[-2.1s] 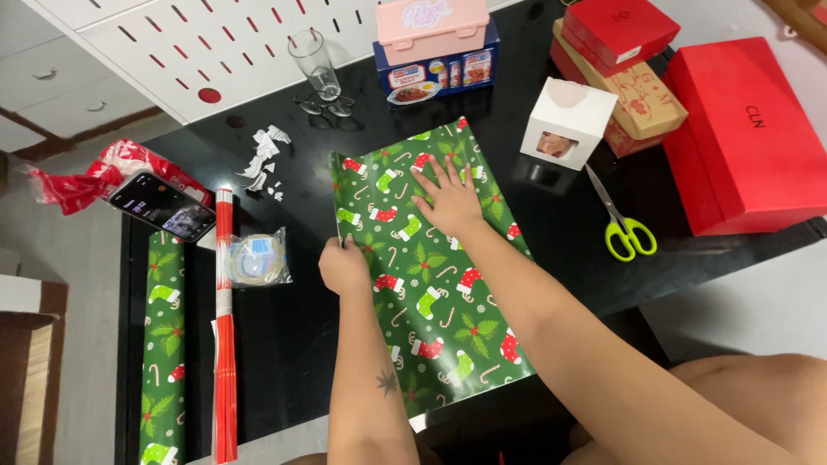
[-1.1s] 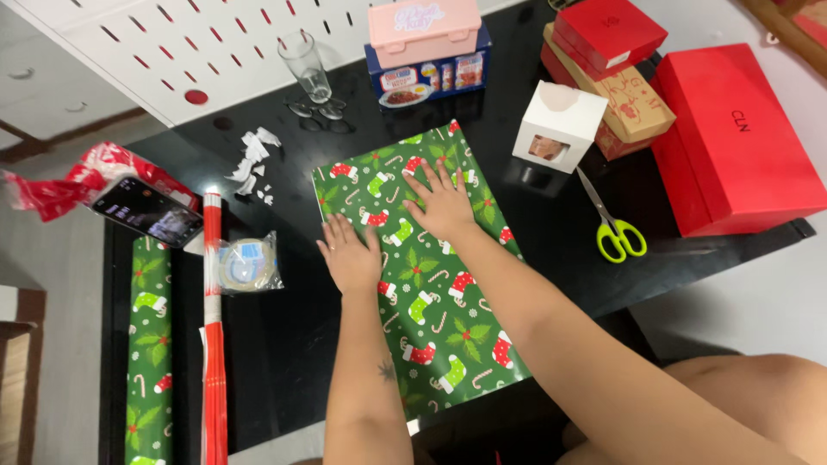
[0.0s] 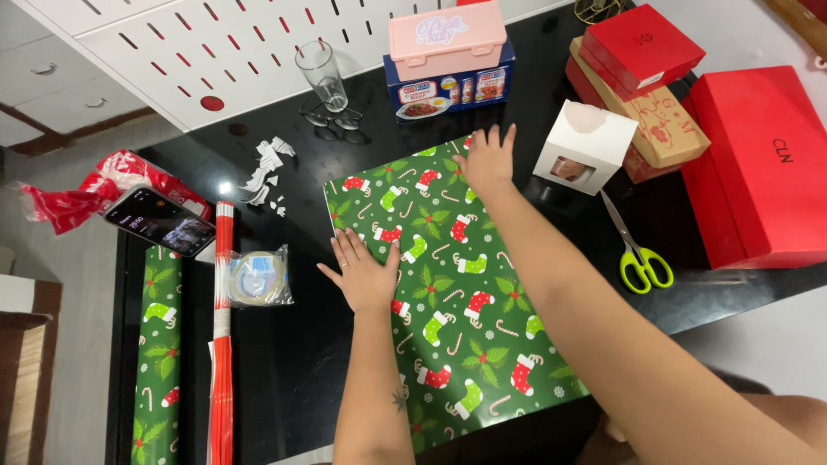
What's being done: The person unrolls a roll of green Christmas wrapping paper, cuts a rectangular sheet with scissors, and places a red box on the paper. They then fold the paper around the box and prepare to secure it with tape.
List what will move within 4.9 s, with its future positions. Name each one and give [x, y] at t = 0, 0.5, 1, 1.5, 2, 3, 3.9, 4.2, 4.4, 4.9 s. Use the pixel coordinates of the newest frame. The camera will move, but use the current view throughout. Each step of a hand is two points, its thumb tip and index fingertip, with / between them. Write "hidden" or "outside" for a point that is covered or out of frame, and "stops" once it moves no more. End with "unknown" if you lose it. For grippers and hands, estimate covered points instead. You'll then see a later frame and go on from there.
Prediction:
green Christmas wrapping paper sheet: [452, 287] [451, 284] [430, 278] [434, 278] [475, 299] [432, 313] [432, 274] [414, 272] [404, 275] [391, 272]
lime green handled scissors: [632, 247] [632, 247] [632, 247] [632, 247] [632, 247] [632, 247] [638, 239] [627, 243] [624, 258] [585, 399]
left hand: [395, 244]/[344, 230] [394, 229]/[354, 210] [474, 151]/[472, 127] [479, 157]/[466, 129] [388, 229]/[363, 211] [365, 260]/[337, 242] [468, 316]/[446, 266] [464, 320]/[445, 274] [528, 371]/[507, 314] [528, 385]/[504, 325]
right hand: [456, 156]/[477, 133] [479, 171]/[484, 148] [484, 178]/[485, 163] [530, 268]/[526, 245] [451, 228]/[457, 196] [503, 209]/[513, 177] [634, 274]/[643, 253] [630, 282]/[647, 252] [620, 294]/[627, 257] [619, 399]/[572, 428]

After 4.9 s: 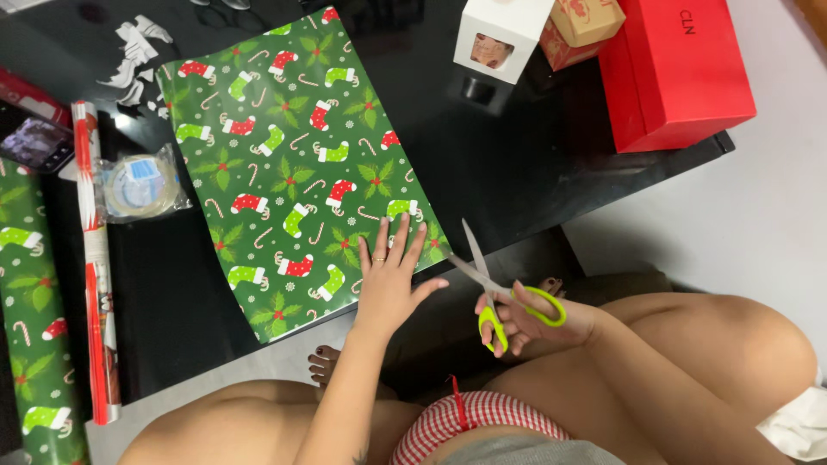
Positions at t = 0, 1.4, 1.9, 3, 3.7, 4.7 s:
green Christmas wrapping paper sheet: [300, 178] [290, 179] [291, 183] [300, 178] [381, 125] [362, 173]
lime green handled scissors: [492, 287] [492, 288] [468, 266] [456, 286] [462, 308] [395, 213]
left hand: [444, 282]/[421, 228] [427, 248]/[407, 214] [432, 258]/[413, 220] [235, 225]/[225, 246] [523, 134]/[506, 133] [350, 264]/[308, 243]
right hand: [520, 282]/[481, 314] [513, 282]/[479, 308] [494, 257]/[452, 288] [461, 278]/[443, 299] [444, 287]/[434, 301] [387, 234]/[399, 193]

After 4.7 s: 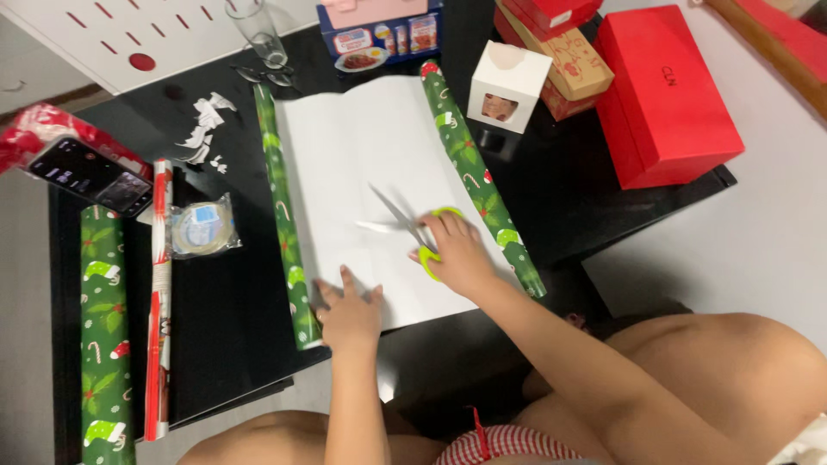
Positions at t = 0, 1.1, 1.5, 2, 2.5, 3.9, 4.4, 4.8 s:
green Christmas wrapping paper sheet: [390, 204] [384, 190] stops
lime green handled scissors: [420, 236] [473, 342] [479, 349] [458, 316] [473, 304] [468, 307] [469, 306] [462, 295]
left hand: [379, 286]/[342, 267] [415, 294]/[403, 269] [418, 297]/[411, 270] [419, 298]/[416, 292] [421, 277]/[424, 302] [434, 283]/[435, 282] [433, 282]/[436, 282] [430, 285]/[434, 292]
right hand: [413, 256]/[423, 220] [473, 356]/[469, 360] [473, 360]/[470, 367] [450, 331]/[453, 325] [473, 308]/[463, 321] [462, 321]/[464, 324] [462, 323]/[467, 324] [460, 302]/[463, 315]

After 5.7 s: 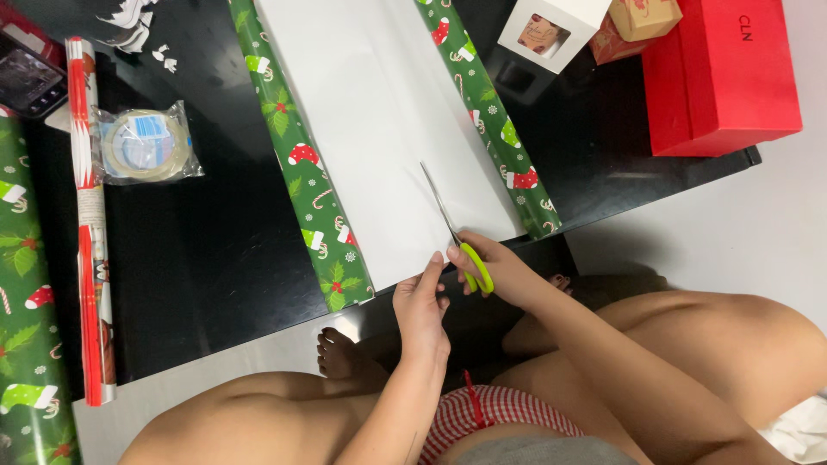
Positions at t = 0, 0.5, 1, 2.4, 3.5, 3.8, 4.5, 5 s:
lime green handled scissors: [456, 238] [457, 240] [453, 238] [439, 206] [422, 162] [423, 164] [408, 118] [410, 124]
right hand: [450, 248]/[445, 257] [449, 251]/[443, 257] [444, 246]/[442, 257] [426, 212]/[434, 230] [409, 167]/[420, 193] [408, 170]/[419, 191] [396, 114]/[412, 139] [394, 123]/[410, 154]

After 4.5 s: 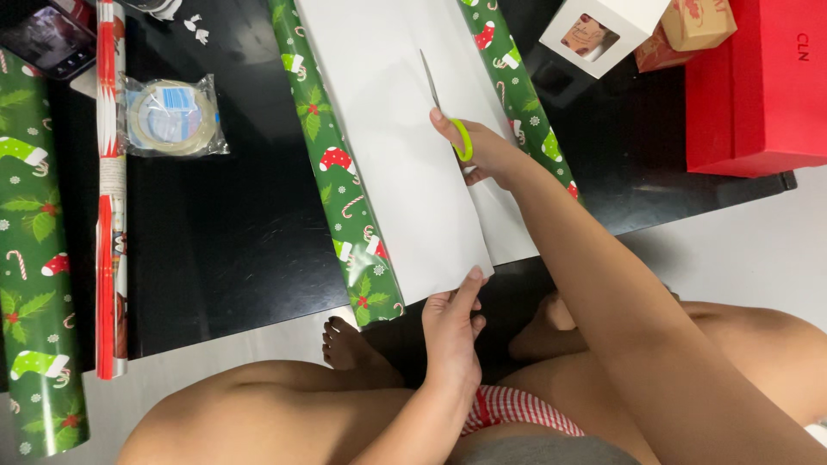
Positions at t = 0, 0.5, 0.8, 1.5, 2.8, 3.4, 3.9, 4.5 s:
green Christmas wrapping paper sheet: [413, 142] [413, 146] [413, 147] [405, 137] [411, 154] [400, 151] [396, 147] [398, 142]
lime green handled scissors: [442, 115] [444, 122] [446, 126] [430, 69] [425, 74] [422, 74] [412, 56] [408, 47]
left hand: [476, 272]/[478, 276] [476, 271]/[478, 276] [475, 272]/[477, 275] [479, 270]/[482, 271] [408, 114]/[379, 79] stops
right hand: [432, 111]/[442, 137] [429, 120]/[440, 153] [428, 126]/[447, 154] [416, 65]/[425, 99] [411, 69]/[429, 107] [405, 78]/[428, 105] [395, 63]/[418, 91] [389, 54]/[408, 76]

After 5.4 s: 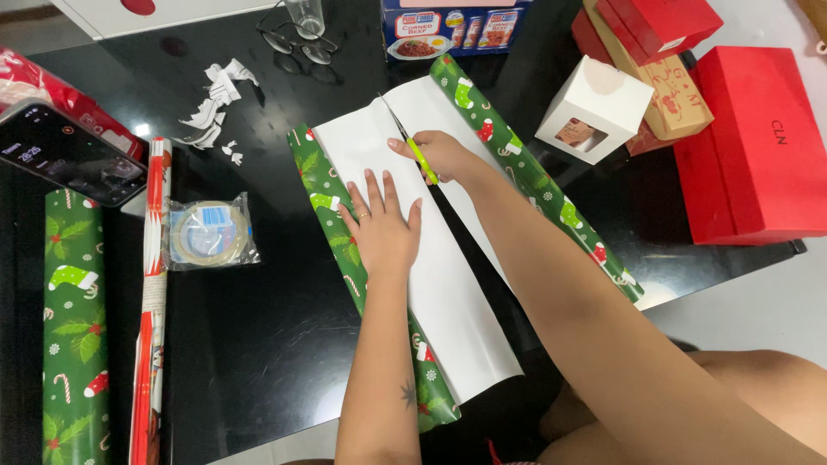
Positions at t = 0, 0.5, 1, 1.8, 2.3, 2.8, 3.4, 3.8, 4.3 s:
green Christmas wrapping paper sheet: [413, 252] [408, 258] [416, 271] [405, 294] [405, 294] [405, 294] [405, 294] [405, 294] [400, 283]
curled green wrapping paper strip: hidden [519, 200] [519, 200] [496, 190] [468, 166] [39, 380] outside [10, 367] outside
lime green handled scissors: [408, 139] [411, 142] [552, 156] [587, 205] stops
left hand: [418, 203]/[383, 174] [418, 203]/[384, 174] [408, 202]/[383, 177] [523, 185]/[462, 196] [483, 145]/[447, 125] [57, 422]/[24, 410] [4, 417]/outside [0, 394]/outside outside
right hand: [389, 143]/[408, 161] [390, 152]/[411, 157] [560, 183]/[556, 151] [530, 232]/[537, 200] [493, 240]/[493, 174] [452, 264]/[441, 216] [450, 280]/[441, 238] [449, 273]/[443, 236] [446, 280]/[451, 244]

